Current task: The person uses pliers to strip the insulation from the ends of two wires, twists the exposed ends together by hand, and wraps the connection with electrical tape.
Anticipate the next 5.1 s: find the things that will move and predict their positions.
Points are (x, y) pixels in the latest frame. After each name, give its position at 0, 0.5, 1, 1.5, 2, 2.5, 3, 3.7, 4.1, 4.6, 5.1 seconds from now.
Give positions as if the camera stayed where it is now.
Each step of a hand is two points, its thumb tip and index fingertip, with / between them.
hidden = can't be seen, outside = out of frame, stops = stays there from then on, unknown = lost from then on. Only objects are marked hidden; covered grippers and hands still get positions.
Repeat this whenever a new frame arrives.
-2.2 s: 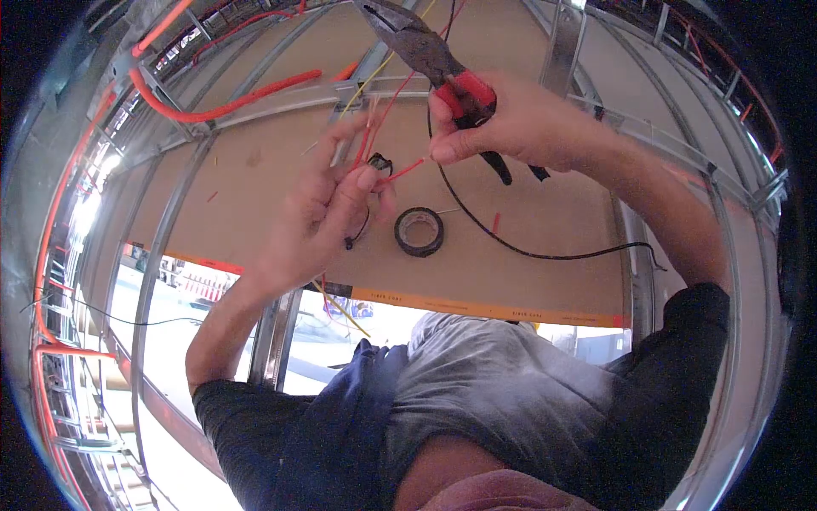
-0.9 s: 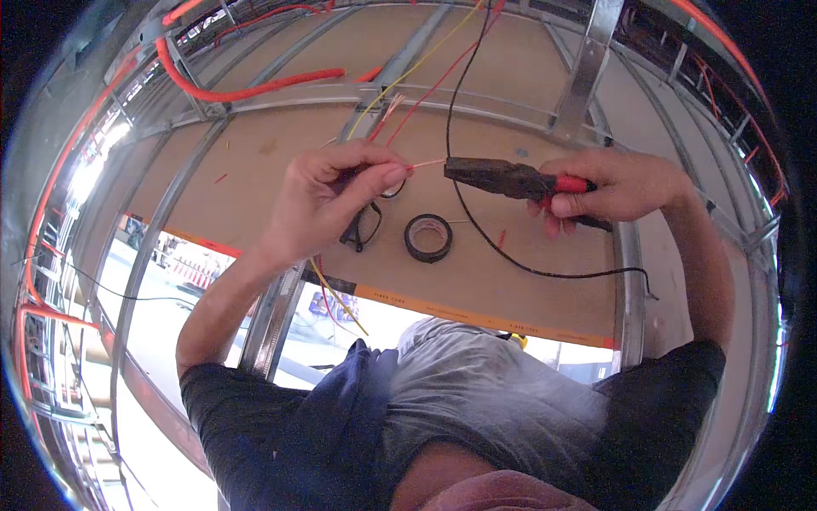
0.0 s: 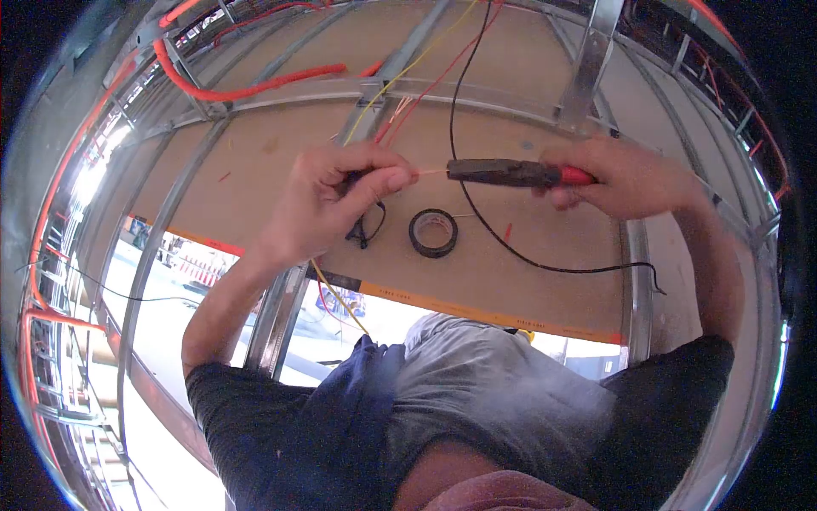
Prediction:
red-handled pliers: (534, 174) (540, 184) (534, 186) (525, 138) (534, 177) (524, 183) (516, 158) (539, 136) stops
long red wire: (407, 116) (414, 117) (413, 116) (409, 122) (410, 123) (410, 122) (410, 122) (427, 91) (427, 91) (433, 75) (420, 60)
short red wire: (382, 135) (391, 143) (392, 144) (377, 132) (382, 136) (392, 143) (384, 132) (332, 250) (330, 253) (324, 253) (357, 99)
left hand: (401, 180)/(403, 177) (404, 185)/(410, 179) (405, 188)/(410, 182) (396, 168)/(406, 174) (400, 180)/(405, 177) (407, 186)/(409, 180) (403, 173)/(407, 173) (412, 125)/(422, 125) (411, 133)/(420, 132) (383, 119)/(398, 116) (368, 139)/(387, 117)
right hand: (560, 185)/(553, 166) (557, 215)/(558, 214) (554, 221)/(553, 216) (555, 130)/(550, 108) (555, 211)/(552, 197) (545, 216)/(542, 204) (546, 163)/(535, 141) (498, 148)/(492, 105) (480, 117)/(466, 100) (427, 122)/(418, 105) (412, 102)/(394, 96)

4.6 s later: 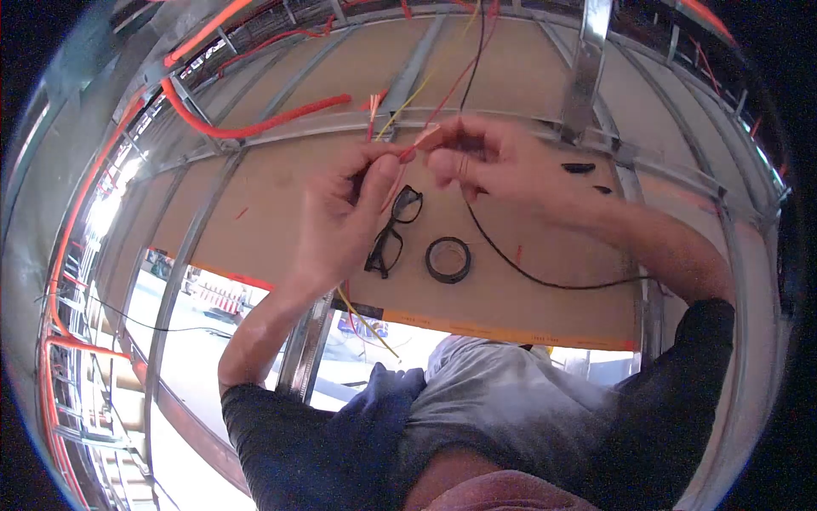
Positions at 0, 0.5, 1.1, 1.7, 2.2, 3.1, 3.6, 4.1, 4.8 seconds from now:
long red wire: (434, 115) (420, 103) (401, 179) (386, 204) (402, 149) (448, 205) (426, 217) (430, 221) (425, 231)
short red wire: (347, 287) (366, 144) (345, 245) (330, 245) (339, 256) (314, 263) (306, 285) stops
left hand: (392, 162)/(405, 156) (379, 181)/(396, 159) (360, 163)/(387, 148) (356, 169)/(373, 149) (362, 175)/(369, 159) (338, 180)/(355, 167) (345, 194)/(348, 184) (354, 191)/(355, 175) (354, 188)/(359, 174)
right hand: (432, 161)/(423, 143) (417, 146)/(400, 140) (418, 123)/(402, 133) (380, 127)/(369, 135) (377, 127)/(373, 140) (402, 135)/(389, 136) (368, 186)/(366, 181) (375, 188)/(374, 189) (377, 181)/(377, 175)

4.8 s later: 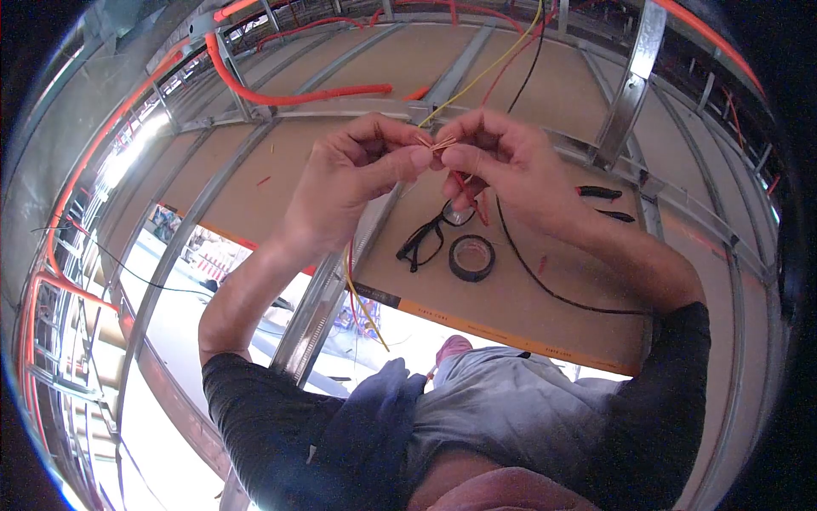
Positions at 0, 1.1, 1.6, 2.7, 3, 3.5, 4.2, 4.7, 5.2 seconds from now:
long red wire: (483, 215) (466, 226) (460, 224) (485, 218) (486, 214) (490, 213) (514, 210) (517, 204) (522, 189)
short red wire: (351, 250) (354, 260) (352, 259) (353, 259) (353, 260) (356, 267) (359, 258) (360, 227) (366, 230)
left hand: (420, 154)/(423, 144) (418, 147)/(423, 147) (413, 141)/(416, 147) (412, 157)/(413, 156) (410, 156)/(412, 155) (415, 151)/(415, 145) (429, 175)/(430, 161) (424, 161)/(425, 186) (433, 184)/(416, 191)
right hand: (444, 153)/(441, 149) (444, 148)/(439, 157) (431, 150)/(426, 154) (434, 144)/(429, 155) (432, 145)/(429, 156) (429, 135)/(427, 152) (440, 152)/(441, 167) (434, 155)/(431, 165) (443, 162)/(451, 170)

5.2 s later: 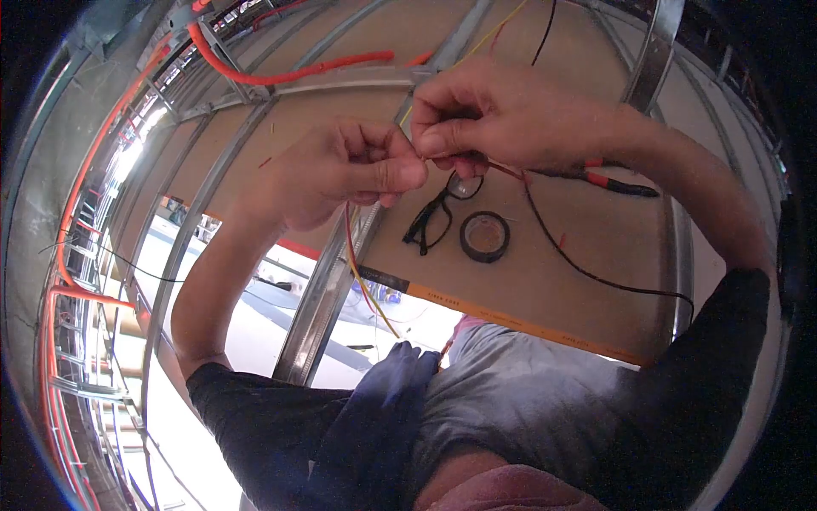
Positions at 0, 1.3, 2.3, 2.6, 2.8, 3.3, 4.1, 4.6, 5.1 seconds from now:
long red wire: (521, 176) (528, 184) (483, 85) (477, 90) (448, 170) (474, 104) (474, 107) (469, 163) (511, 174)
short red wire: (349, 230) (410, 167) (416, 160) (427, 168) (434, 171) (442, 181) (364, 300) (411, 175) (356, 292)
left hand: (417, 175)/(403, 181) (404, 183)/(411, 169) (404, 184)/(408, 174) (406, 196)/(419, 174) (403, 202)/(421, 176) (417, 203)/(432, 183) (409, 202)/(415, 191) (404, 187)/(409, 180) (413, 176)/(407, 175)
right hand: (427, 149)/(438, 157) (427, 165)/(434, 172) (448, 163)/(420, 147) (453, 167)/(439, 153) (455, 168)/(447, 161) (470, 189)/(459, 182) (468, 181)/(437, 165) (466, 171)/(449, 137) (609, 201)/(594, 153)

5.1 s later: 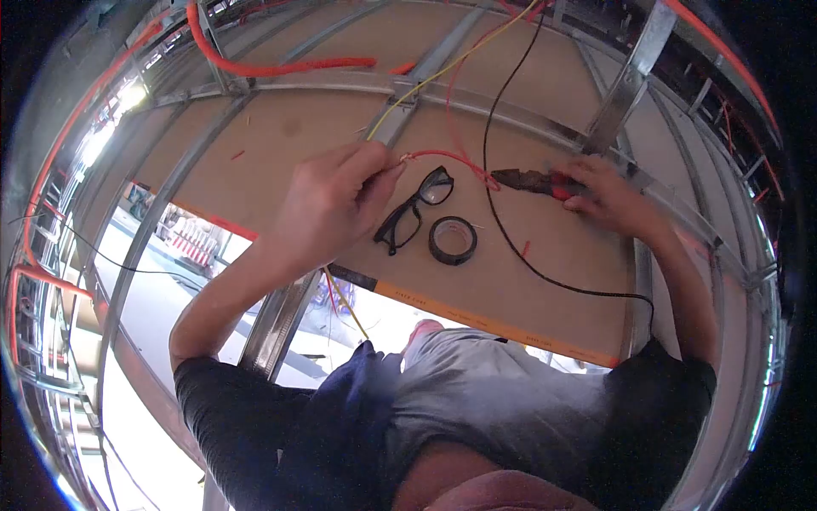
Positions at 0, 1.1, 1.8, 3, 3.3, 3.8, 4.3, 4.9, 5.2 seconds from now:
red-handled pliers: (553, 184) (495, 198) (480, 205) (480, 136) (465, 137) (444, 143) (454, 144) (475, 157) (480, 153)
long red wire: (485, 176) (415, 130) (411, 134) (464, 188) (461, 187) (455, 190) (457, 194) (477, 209) (470, 213)
left hand: (392, 172)/(387, 170) (392, 168)/(385, 161) (390, 198)/(397, 169) (387, 183)/(383, 173) (387, 178)/(379, 172) (378, 177)/(372, 176) (379, 183)/(373, 179) (393, 201)/(388, 196) (392, 204)/(387, 199)
right hand: (572, 212)/(560, 168) (522, 228)/(515, 215) (510, 238)/(514, 223) (536, 134)/(477, 98) (529, 126)/(465, 97) (518, 117)/(446, 100) (507, 128)/(463, 101) (507, 169)/(501, 168) (512, 170)/(511, 162)

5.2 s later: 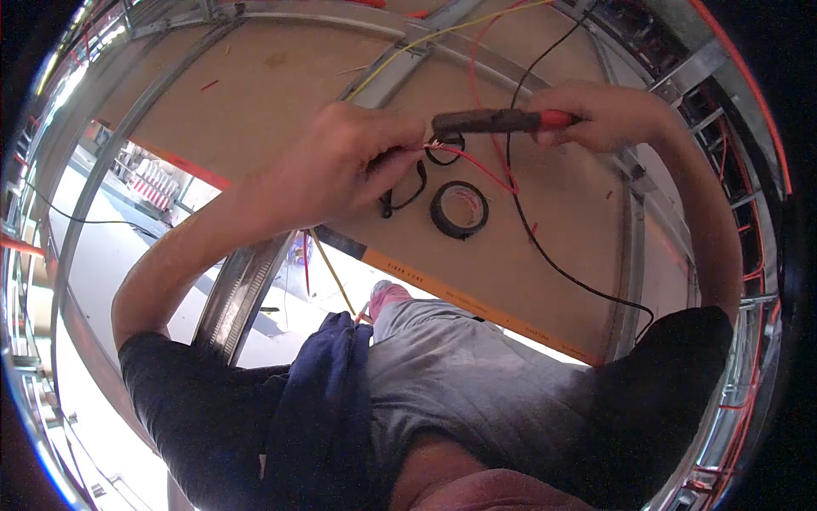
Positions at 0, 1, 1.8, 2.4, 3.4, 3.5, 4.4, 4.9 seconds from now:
red-handled pliers: (526, 121) (527, 145) (508, 160) (527, 113) (487, 117) (487, 116) (488, 120) (481, 118)
long red wire: (511, 188) (501, 189) (498, 177) (504, 169) (501, 184) (501, 183) (507, 185) (499, 185)
left hand: (414, 158)/(409, 151) (411, 166)/(397, 159) (394, 146)/(404, 129) (398, 130)/(401, 124) (400, 131)/(408, 120) (399, 131)/(407, 119) (399, 129)/(398, 122) (398, 125)/(403, 116)
right hand: (546, 149)/(544, 139) (547, 168)/(539, 157) (531, 175)/(533, 211) (533, 121)/(509, 97) (492, 125)/(461, 99) (495, 125)/(462, 97) (501, 129)/(466, 102) (488, 126)/(463, 101)

